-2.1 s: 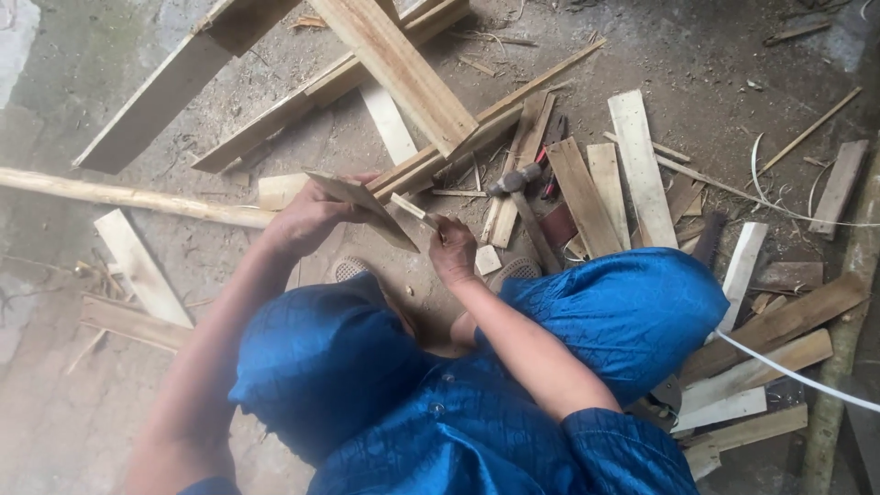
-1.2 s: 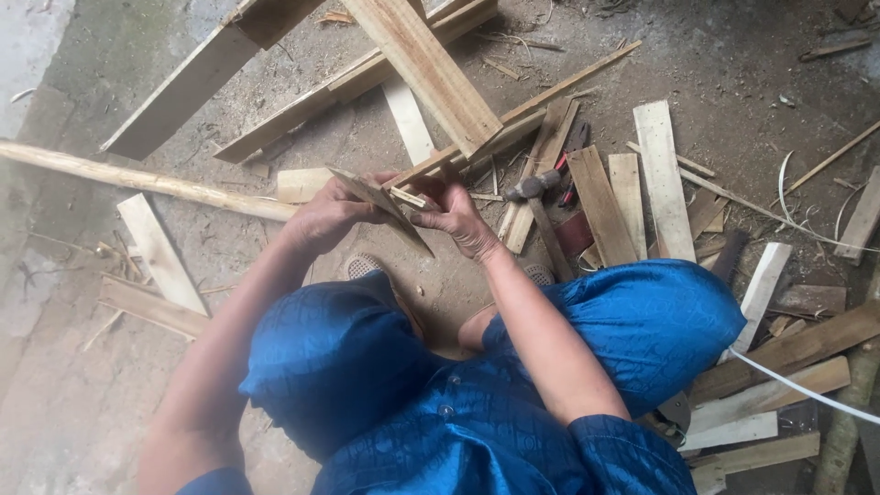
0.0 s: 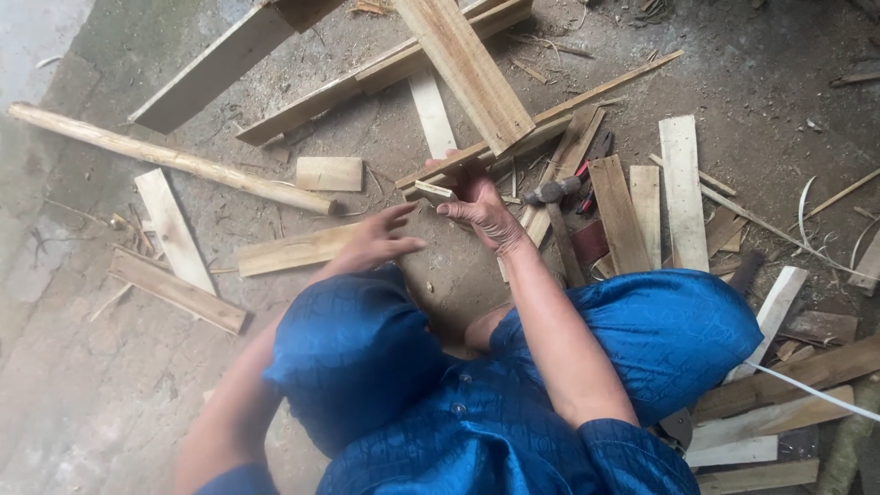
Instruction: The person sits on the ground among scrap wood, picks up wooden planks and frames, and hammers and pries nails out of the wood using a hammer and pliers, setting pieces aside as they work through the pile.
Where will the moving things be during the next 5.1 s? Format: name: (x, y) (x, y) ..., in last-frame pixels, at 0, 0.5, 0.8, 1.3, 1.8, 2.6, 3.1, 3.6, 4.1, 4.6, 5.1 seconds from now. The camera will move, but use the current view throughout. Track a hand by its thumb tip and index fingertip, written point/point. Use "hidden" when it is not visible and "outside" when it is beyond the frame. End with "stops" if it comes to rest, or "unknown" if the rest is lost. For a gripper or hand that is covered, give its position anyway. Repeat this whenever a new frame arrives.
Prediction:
short wooden slat: (435, 191) (437, 193) (428, 191) (434, 200) (408, 201) (408, 197) (415, 196) (407, 190) stops
nailed wooden frame: (498, 118) (498, 118) (498, 118) (500, 120) (511, 115) (517, 110) (519, 105) (526, 108) (530, 105) (525, 97) (526, 96)
left hand: (425, 245)/(413, 203) (476, 214)/(442, 184) (470, 205)/(435, 187) (469, 204)/(424, 169) (431, 221)/(397, 177) (425, 216)/(408, 181) (435, 220)/(417, 198) (434, 205)/(406, 160) (437, 203)/(413, 177) (434, 206)/(407, 189) (425, 202)/(402, 188)
right hand: (437, 215)/(449, 156) (438, 207)/(450, 146) (443, 196)/(447, 146) (460, 155)/(447, 165) (470, 149)/(457, 159) (475, 140)/(461, 151) (478, 138)/(463, 149) (485, 141)/(469, 152) (484, 135)/(469, 146) stops

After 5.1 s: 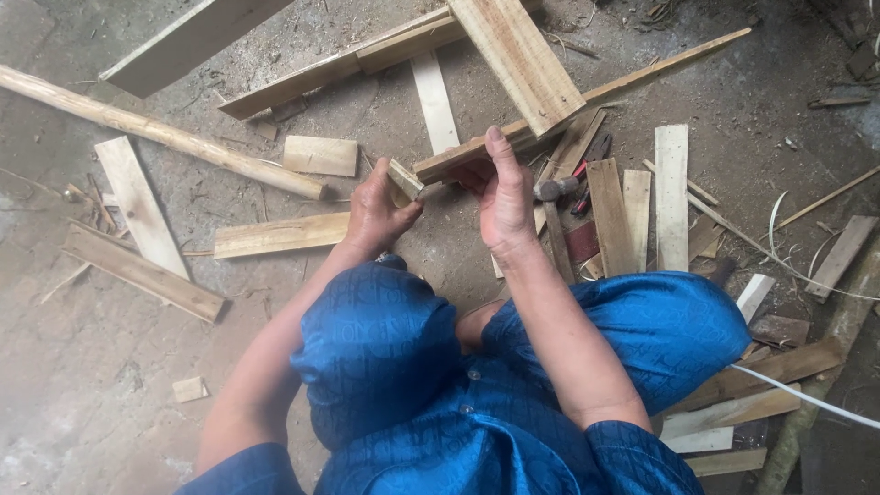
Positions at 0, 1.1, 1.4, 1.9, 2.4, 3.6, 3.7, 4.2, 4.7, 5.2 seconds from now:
short wooden slat: (404, 180) (405, 179) (407, 177) (410, 172) (410, 168) (405, 161) (407, 162) (411, 158) (406, 158) (417, 154)
nailed wooden frame: (545, 98) (544, 92) (540, 95) (545, 81) (544, 72) (536, 60) (535, 61) (527, 55) (524, 51) (534, 47)
left hand: (423, 196)/(400, 180) (427, 201)/(405, 178) (429, 199)/(407, 174) (433, 190)/(415, 162) (434, 187)/(408, 147) (425, 163)/(411, 129) (429, 164)/(414, 129) (445, 167)/(414, 112) (438, 173)/(413, 109) (433, 176)/(409, 97)
right hand: (493, 131)/(479, 140) (493, 126)/(482, 139) (489, 128)/(475, 140) (496, 122)/(477, 141) (505, 120)/(485, 140) (484, 110)/(479, 118) (483, 110)/(478, 119) (485, 106)/(482, 121) (495, 113)/(479, 118) (540, 174)/(557, 154)

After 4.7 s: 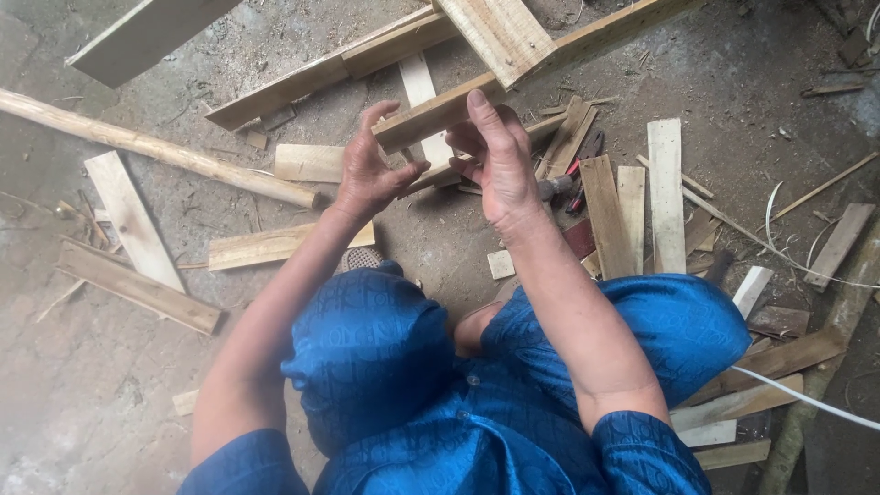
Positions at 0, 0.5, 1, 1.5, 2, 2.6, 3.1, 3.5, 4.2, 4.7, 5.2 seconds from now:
long wooden board: (484, 155) (484, 155) (484, 155) (484, 155) (484, 155) (485, 152) (488, 168) (483, 173) (485, 174) (493, 186) (497, 170)
left hand: (429, 170)/(401, 106) (424, 173)/(397, 94) (408, 198)/(390, 137) (375, 234)/(366, 196) (410, 197)/(394, 173) (419, 189)/(415, 178) (418, 188)/(413, 178) (414, 190)/(409, 179) (414, 191)/(412, 180) (415, 185)/(417, 176) (412, 193)/(411, 180)
right hand: (481, 107)/(467, 113) (530, 168)/(547, 147) (641, 208)/(647, 196) (544, 188)/(555, 164) (518, 150)/(511, 139) (516, 149)/(508, 144) (522, 168)/(514, 163) (521, 170)/(513, 165) (526, 173)/(518, 168) (525, 195)/(519, 188) (530, 161)/(522, 160)

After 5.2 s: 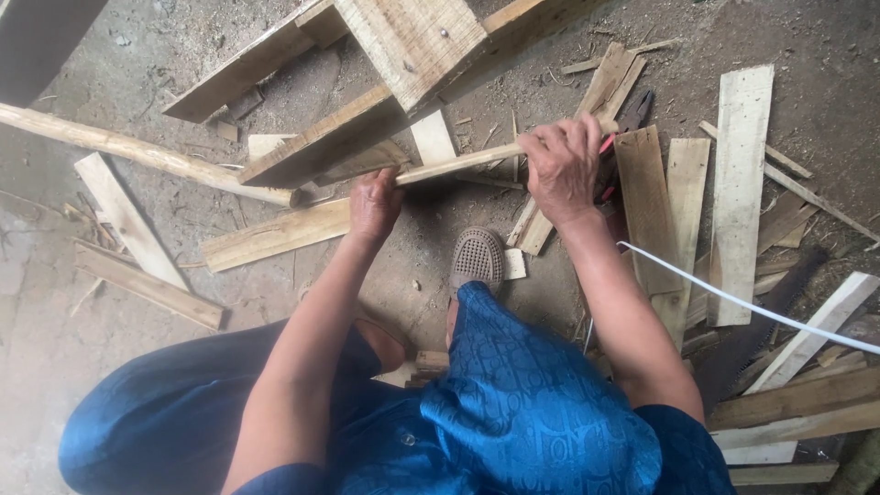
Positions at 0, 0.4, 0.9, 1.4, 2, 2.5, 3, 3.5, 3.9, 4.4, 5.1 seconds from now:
long wooden board: (495, 155) (491, 138) (484, 114) (451, 129) (453, 127) (454, 123) (455, 121) (456, 123) (456, 123) (456, 127) (455, 130)
hammer with wooden handle: (577, 201) (577, 201) (577, 201) (577, 201) (577, 201) (587, 201) (666, 190) (659, 203) stops
red-handled pliers: (624, 128) (624, 128) (624, 128) (624, 128) (624, 128) (624, 128) (624, 128) (624, 141) (572, 170) (500, 172) (499, 186)
small thin wood stick: (488, 182) (488, 182) (488, 182) (483, 185) (659, 164) (695, 189) hidden hidden hidden hidden hidden
short brown plank: (649, 209) (649, 209) (649, 209) (649, 209) (649, 209) (649, 209) (715, 194) stops
left hand: (402, 187)/(399, 173) (402, 188)/(398, 188) (411, 193)/(403, 189) (414, 195)/(400, 196) (413, 192)/(400, 194) (412, 191)/(402, 195) stops
right hand: (534, 143)/(523, 144) (527, 117)/(515, 120) (502, 159)/(503, 142) (492, 189)/(493, 185) (643, 186)/(656, 179) (550, 206)/(581, 178) (637, 194)/(654, 175) (601, 171)/(620, 167) (569, 199)/(566, 197) (501, 213)/(509, 201) (509, 200)/(522, 179)

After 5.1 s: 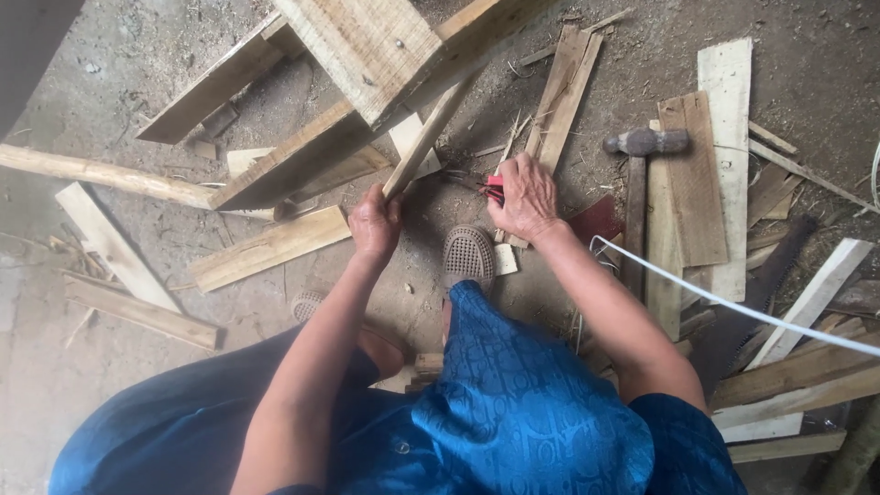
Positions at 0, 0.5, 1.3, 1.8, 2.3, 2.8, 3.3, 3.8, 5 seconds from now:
long wooden board: (430, 132) (429, 133) (429, 135) (429, 136) (430, 137) (427, 140) (429, 145) (430, 147) (434, 152)
red-handled pliers: (480, 184) (472, 182) (465, 184) (464, 188) (457, 197) (460, 201) (457, 205) (454, 209) (453, 214)
right hand: (492, 197)/(503, 175) (483, 186)/(492, 183) (468, 192)/(485, 191) (468, 201)/(479, 202) (462, 212)/(470, 225) (460, 202)/(469, 225) (454, 196)/(464, 225) (452, 198)/(464, 227) (463, 195)/(460, 226)

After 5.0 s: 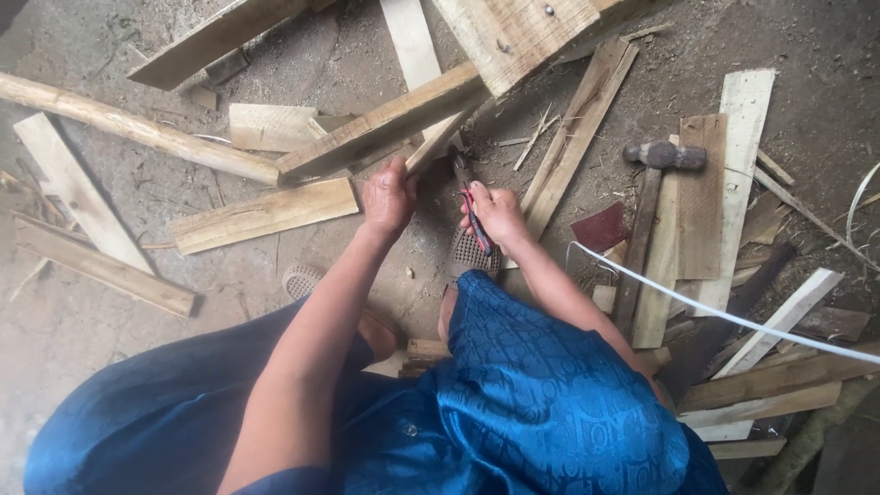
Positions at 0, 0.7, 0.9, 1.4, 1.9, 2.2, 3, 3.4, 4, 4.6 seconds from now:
long wooden board: (447, 132) (453, 131) (455, 129) (486, 97) (506, 80) (500, 76) (494, 80) (497, 81) (497, 84) (490, 91)
red-handled pliers: (469, 197) (477, 193) (475, 192) (481, 185) (487, 172) (478, 172) (471, 166) (473, 194) (480, 182) (488, 184)
left hand: (416, 177)/(406, 174) (417, 177)/(411, 169) (418, 175)/(415, 168) (423, 177)/(414, 175) (424, 169)/(415, 167) stops
right hand: (477, 180)/(470, 210) (487, 170)/(488, 202) (489, 169)/(491, 201) (480, 178)/(485, 203) (486, 183)/(492, 202) (478, 186)/(490, 195) (475, 176)/(488, 194) (475, 179)/(474, 202) (481, 196)/(485, 201) (488, 208)/(499, 219)

